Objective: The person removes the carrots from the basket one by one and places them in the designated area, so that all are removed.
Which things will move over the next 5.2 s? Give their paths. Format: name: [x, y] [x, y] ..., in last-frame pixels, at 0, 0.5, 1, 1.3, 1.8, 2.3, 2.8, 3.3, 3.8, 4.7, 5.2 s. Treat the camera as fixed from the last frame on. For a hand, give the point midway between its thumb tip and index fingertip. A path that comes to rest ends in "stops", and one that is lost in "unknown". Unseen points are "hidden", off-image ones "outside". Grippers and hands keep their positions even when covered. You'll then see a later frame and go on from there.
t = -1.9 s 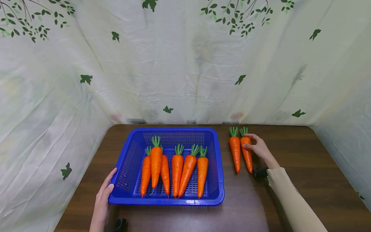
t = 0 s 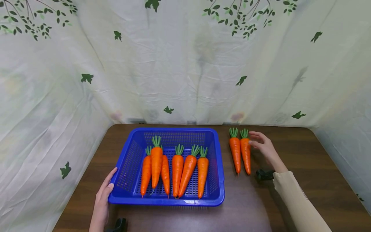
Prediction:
right hand: [244, 137] [237, 133] [225, 131] [218, 131] [205, 135] [194, 137] [182, 143] [173, 146] [166, 149] [155, 152] [153, 151]

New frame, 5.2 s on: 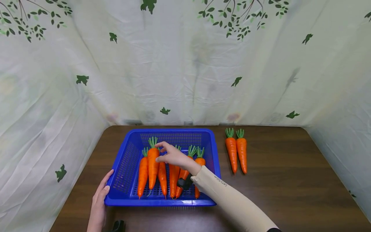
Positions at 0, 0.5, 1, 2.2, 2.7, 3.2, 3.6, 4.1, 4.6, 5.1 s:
orange carrot with thin root tail: [153, 164] [153, 164] [153, 164] [155, 163] [158, 160] [162, 156] [167, 155] [177, 154] [187, 154] [195, 154]
right hand: [150, 152] [147, 154] [146, 154] [146, 155] [148, 150] [152, 145] [156, 143] [168, 141] [179, 141] [186, 141]

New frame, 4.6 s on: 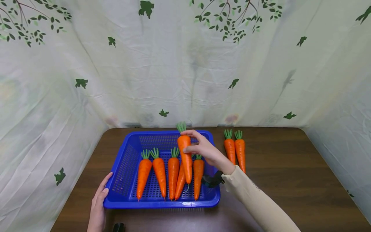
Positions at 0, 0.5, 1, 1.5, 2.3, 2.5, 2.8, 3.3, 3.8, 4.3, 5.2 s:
orange carrot with thin root tail: [185, 155] [193, 155] [204, 154] [214, 154] [221, 154] [223, 154] [227, 154] [233, 155] [238, 154] [242, 154] [249, 154]
right hand: [177, 142] [185, 142] [196, 141] [207, 141] [214, 141] [216, 141] [220, 141] [226, 141] [231, 141] [236, 141] [242, 141]

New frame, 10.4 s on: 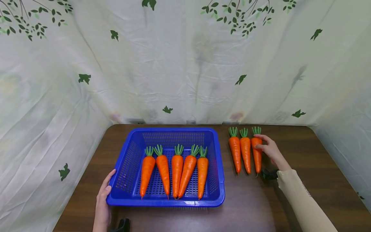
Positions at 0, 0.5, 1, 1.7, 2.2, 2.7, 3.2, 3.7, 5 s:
right hand: [249, 141] [249, 140] [252, 138] [250, 133] [243, 131] [231, 132] [217, 135] [207, 139] [177, 151]

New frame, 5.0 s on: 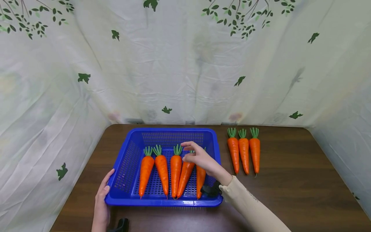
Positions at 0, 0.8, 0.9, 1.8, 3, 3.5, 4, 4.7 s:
orange carrot with green top: [176, 172] [176, 172] [176, 172] [173, 173] [171, 174] [170, 172] [170, 168] [174, 163]
right hand: [176, 151] [170, 157] [170, 157] [164, 162] [162, 165] [161, 164] [161, 158] [165, 152]

